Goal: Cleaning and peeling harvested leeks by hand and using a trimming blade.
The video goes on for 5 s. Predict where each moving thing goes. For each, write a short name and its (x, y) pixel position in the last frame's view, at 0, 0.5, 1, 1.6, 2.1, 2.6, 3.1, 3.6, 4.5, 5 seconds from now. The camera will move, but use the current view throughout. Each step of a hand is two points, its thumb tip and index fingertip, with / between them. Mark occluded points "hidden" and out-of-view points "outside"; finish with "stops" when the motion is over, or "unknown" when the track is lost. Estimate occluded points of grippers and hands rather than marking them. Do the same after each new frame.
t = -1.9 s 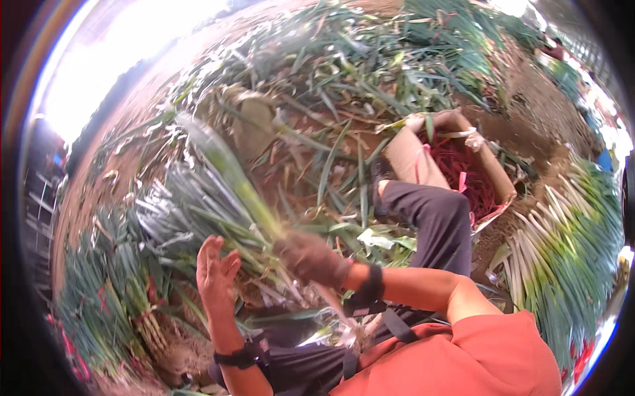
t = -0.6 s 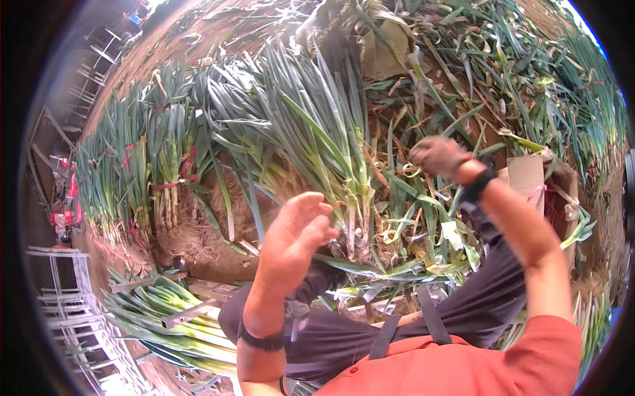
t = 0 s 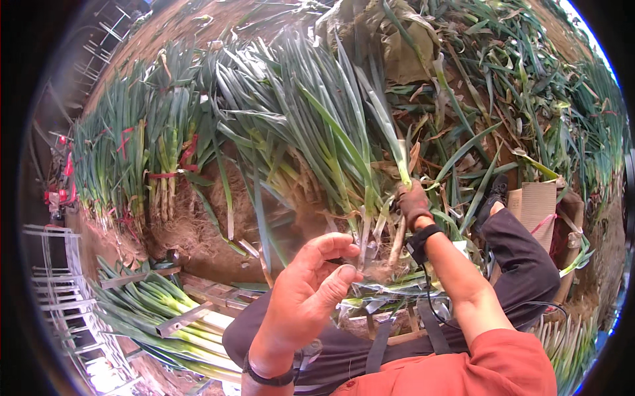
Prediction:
leek with yellowed outer leaf: (405, 180) (402, 227) (352, 229) (283, 267) (295, 220) (251, 206) (261, 219) (270, 208) (219, 230) (236, 227)
left hand: (350, 270)/(347, 240) (334, 199)/(340, 193) (320, 195)/(334, 181) (241, 237)/(269, 200) (285, 200)/(285, 188) (209, 192)/(209, 184) (234, 186)/(236, 181) (248, 181)/(230, 169) (188, 198)/(166, 201) (239, 219)/(214, 172)
right hand: (400, 184)/(404, 184) (419, 238)/(407, 244) (369, 243)/(359, 225) (422, 235)/(433, 226) (349, 263)/(354, 244) (382, 300)/(380, 296) (354, 253)/(353, 238) (390, 251)/(386, 238) (316, 273)/(322, 237) (318, 271)/(305, 273)

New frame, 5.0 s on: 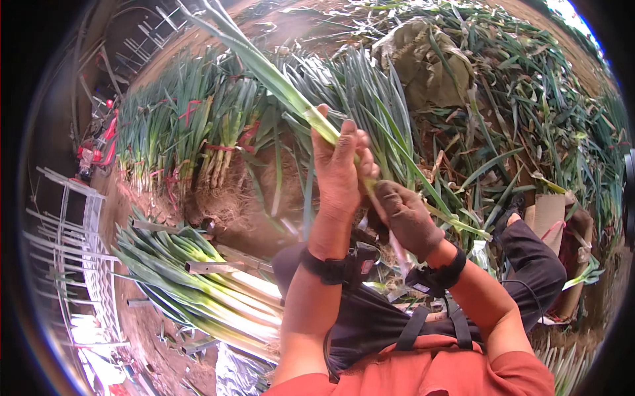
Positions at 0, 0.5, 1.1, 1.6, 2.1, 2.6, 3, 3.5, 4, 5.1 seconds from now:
leek with yellowed outer leaf: (335, 141) (336, 163) (346, 143) (356, 155) (348, 188) outside hidden hidden hidden hidden
long leek with spotted leaves: hidden hidden hidden hidden hidden hidden hidden hidden (411, 198) (362, 164)
left hand: (349, 124)/(329, 106) (319, 119)/(306, 114) (314, 121)/(329, 121) (345, 134)/(357, 144) (354, 214)/(362, 214) (149, 389)/(152, 387) (219, 279)/(211, 252) (370, 144)/(362, 131) (357, 163)/(359, 156) (350, 150)/(351, 143)
right hand: (381, 186)/(368, 195) (403, 255)/(399, 265) (463, 238)/(460, 247) (419, 219)/(418, 204) (384, 201)/(372, 173) (421, 198)/(411, 188) (428, 216)/(423, 209) (451, 216)/(452, 213) (413, 202)/(433, 187) (412, 210)/(401, 213)

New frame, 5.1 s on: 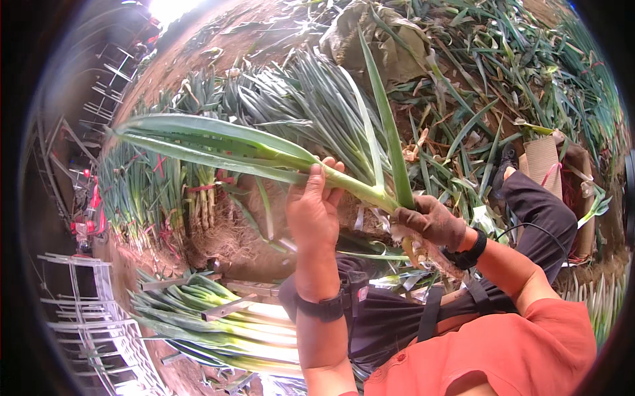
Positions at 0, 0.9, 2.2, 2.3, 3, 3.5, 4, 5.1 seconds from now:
long leek with spotted leaves: (332, 178) (355, 171) (299, 205) (298, 207) (268, 223) (263, 217) (275, 198) (282, 227)
left hand: (316, 168)/(316, 159) (367, 178)/(371, 171) (258, 178)/(275, 172) (249, 181)/(266, 176) (198, 214)/(215, 210) (220, 198)/(230, 197) (249, 175)/(259, 172) (210, 208)/(241, 199)
right hand: (397, 209)/(388, 214) (407, 199)/(390, 220) (430, 213)/(434, 207) (438, 221)/(443, 214) (423, 232)/(422, 233) (394, 200)/(391, 195) (352, 230)/(359, 223) (384, 185)/(396, 214)

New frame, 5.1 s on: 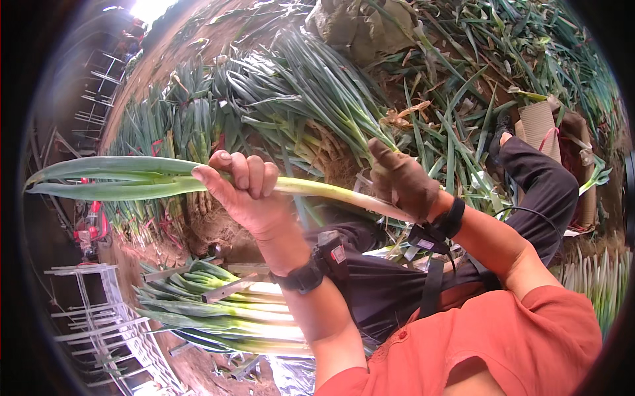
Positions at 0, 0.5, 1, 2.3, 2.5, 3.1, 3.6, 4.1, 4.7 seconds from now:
long leek with spotted leaves: (268, 184) (261, 189) (271, 190) (267, 175) (278, 168) (283, 177) (284, 176) (288, 179) (289, 179)
left hand: (196, 170)/(225, 159) (182, 184)/(203, 182) (195, 171)/(216, 175) (237, 147)/(240, 151) (234, 139)/(237, 144) (226, 151)/(238, 154) (225, 155)/(241, 160) (215, 163)/(234, 168) (212, 170)/(228, 177)
right hand: (373, 142)/(388, 171) (448, 202)/(459, 207) (413, 209)/(428, 202) (381, 197)/(386, 189) (395, 209)/(396, 200) (389, 198)/(387, 180) (386, 187)/(384, 169) (443, 145)/(436, 147) (446, 179)/(431, 157)

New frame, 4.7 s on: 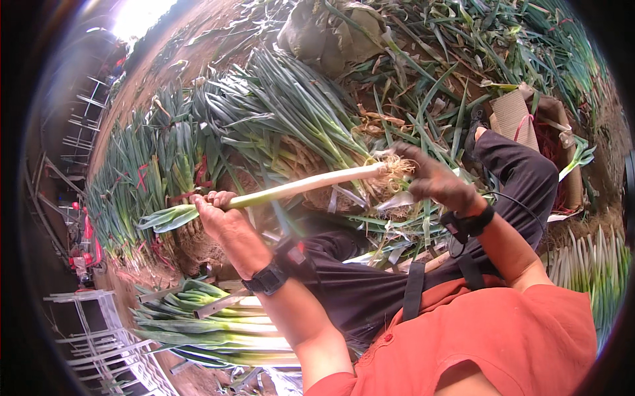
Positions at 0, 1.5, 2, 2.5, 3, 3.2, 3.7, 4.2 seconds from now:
long leek with spotted leaves: (263, 196) (234, 203) (229, 213) (239, 202) (247, 195) (248, 196) (247, 198) (250, 202)
left hand: (192, 193)/(206, 198) (171, 192)/(199, 206) (166, 203)/(195, 216) (183, 175)/(204, 194) (195, 165)/(211, 178) (200, 165)/(214, 180) (197, 169)/(212, 182) (189, 174)/(206, 189)
right hand: (407, 181)/(393, 161) (415, 144)/(412, 143) (369, 199)/(376, 200) (367, 209)/(368, 205) (365, 216)/(368, 211) (364, 216)/(367, 214) (365, 198)/(365, 198) (402, 165)/(390, 164)

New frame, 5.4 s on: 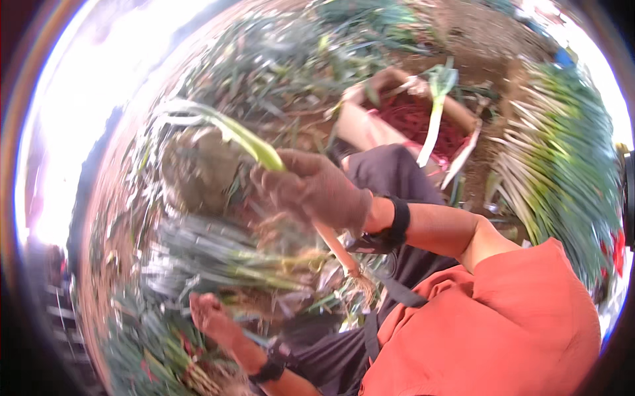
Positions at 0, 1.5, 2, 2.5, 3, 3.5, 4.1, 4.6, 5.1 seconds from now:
peeled leek with short leaves: (436, 117) (433, 124) (446, 123) (438, 130) (431, 126) (446, 133) (464, 135) (536, 120) (547, 194)
long leek with spotted leaves: (293, 188) (431, 139) (430, 132) (425, 136) (419, 133) (431, 140) (447, 140) (511, 121) (540, 200)
left hand: (195, 296)/(201, 291) (373, 168)/(360, 155) (395, 178)/(392, 183) (409, 189)/(414, 198) (395, 195)/(400, 204) (410, 200)/(413, 211) (436, 216)/(426, 221) (428, 230)/(420, 217) (459, 197)/(453, 182)
right hand: (273, 179)/(266, 179) (438, 115)/(431, 117) (441, 119)/(432, 120) (422, 123)/(415, 133) (428, 129)/(418, 135) (443, 119)/(436, 138) (464, 130)/(437, 140) (529, 101)/(521, 97) (541, 187)/(541, 191)

